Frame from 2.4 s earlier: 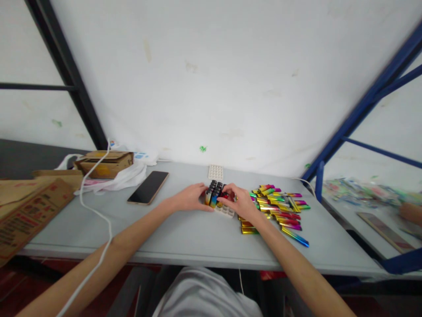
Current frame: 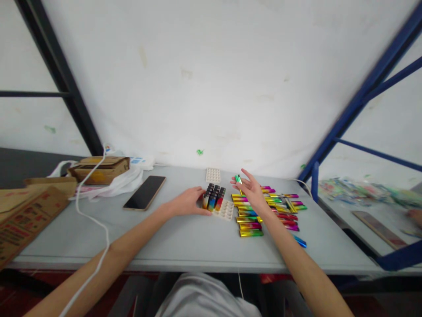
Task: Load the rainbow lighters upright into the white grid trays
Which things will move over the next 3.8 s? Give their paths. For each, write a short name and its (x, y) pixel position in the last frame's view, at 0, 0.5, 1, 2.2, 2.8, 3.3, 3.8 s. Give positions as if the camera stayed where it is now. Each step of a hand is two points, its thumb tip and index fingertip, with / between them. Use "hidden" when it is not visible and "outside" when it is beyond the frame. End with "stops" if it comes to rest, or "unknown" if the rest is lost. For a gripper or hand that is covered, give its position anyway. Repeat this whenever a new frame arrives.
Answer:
green-gold rainbow lighter: (239, 183) (239, 187) hidden (219, 209) (217, 208) (214, 205) (217, 199)
right hand: (237, 183)/(240, 170) (240, 177)/(235, 186) unknown

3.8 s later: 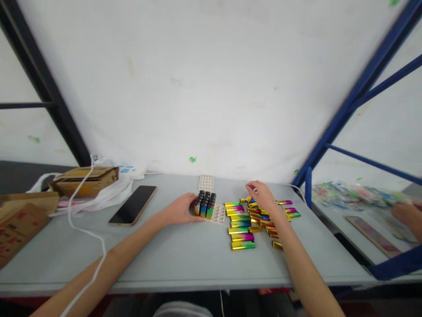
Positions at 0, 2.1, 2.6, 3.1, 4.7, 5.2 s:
red-gold rainbow lighter: hidden (228, 191) (220, 200) stops
right hand: (246, 187)/(245, 189) (224, 189)/(222, 196) (216, 200)/(219, 203) (229, 199)/(228, 196) (226, 192)/(232, 202) (224, 192)/(227, 200)

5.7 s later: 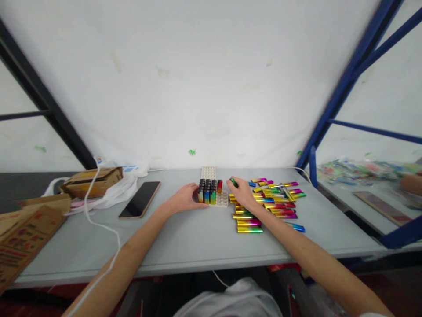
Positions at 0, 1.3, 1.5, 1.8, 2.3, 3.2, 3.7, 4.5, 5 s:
green-gold rainbow lighter: (234, 183) (219, 187) (219, 187) (219, 187) (219, 187) (219, 187) (219, 187) hidden hidden
magenta-gold rainbow lighter: hidden hidden hidden hidden (236, 190) (232, 182) (235, 184) (224, 187) (219, 190)
right hand: (227, 181)/(233, 188) (221, 189)/(228, 192) (222, 187)/(225, 190) (233, 192)/(234, 193) (239, 192)/(240, 191) (228, 178)/(226, 185) (230, 182)/(234, 190) (220, 187)/(226, 193) (223, 192)/(228, 195)

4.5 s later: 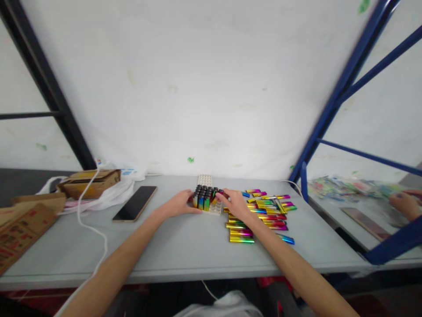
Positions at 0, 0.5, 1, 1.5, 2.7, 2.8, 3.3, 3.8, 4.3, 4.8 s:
silver-gold rainbow lighter: hidden hidden (235, 207) (232, 198) (231, 193) (231, 192) (224, 203) (216, 202) stops
right hand: (216, 195)/(221, 202) (219, 201)/(223, 204) (234, 207)/(236, 208) (230, 199)/(232, 201) (226, 190)/(232, 200) (227, 190)/(232, 199) (219, 196)/(224, 203) (214, 203)/(219, 206) (231, 216)/(232, 215) (233, 207)/(233, 206)

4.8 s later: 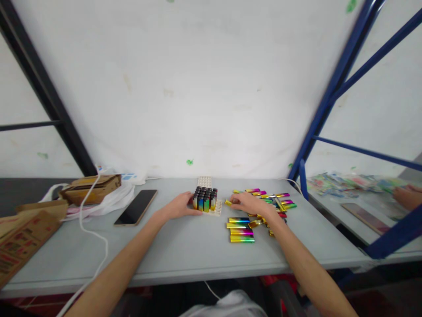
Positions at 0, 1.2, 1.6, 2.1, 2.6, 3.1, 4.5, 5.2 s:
green-gold rainbow lighter: (231, 203) (225, 197) (226, 195) (218, 203) (215, 206) (212, 206) stops
blue-gold rainbow lighter: hidden (241, 193) (241, 193) (241, 193) (241, 193) (239, 191) (232, 191) (225, 195)
right hand: (233, 206)/(233, 206) (218, 195)/(227, 205) (218, 193)/(222, 201) (214, 201)/(222, 208) (211, 208)/(217, 207) (236, 192)/(236, 191) (225, 188)/(231, 198) (222, 191)/(225, 199)

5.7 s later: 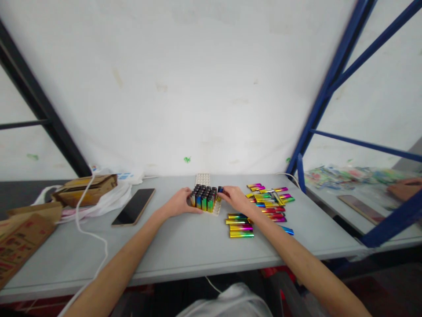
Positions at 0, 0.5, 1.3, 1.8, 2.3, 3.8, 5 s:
blue-gold rainbow lighter: hidden hidden (230, 203) (233, 184) (231, 183) (219, 195) (219, 197)
green-gold rainbow lighter: (237, 216) (237, 216) (237, 216) (237, 216) (237, 216) (237, 216) (233, 191)
right hand: (218, 194)/(222, 199) (218, 197)/(221, 199) (233, 205)/(234, 204) (231, 184)/(232, 185) (227, 180)/(227, 186) (216, 198)/(225, 202) (229, 183)/(231, 195)

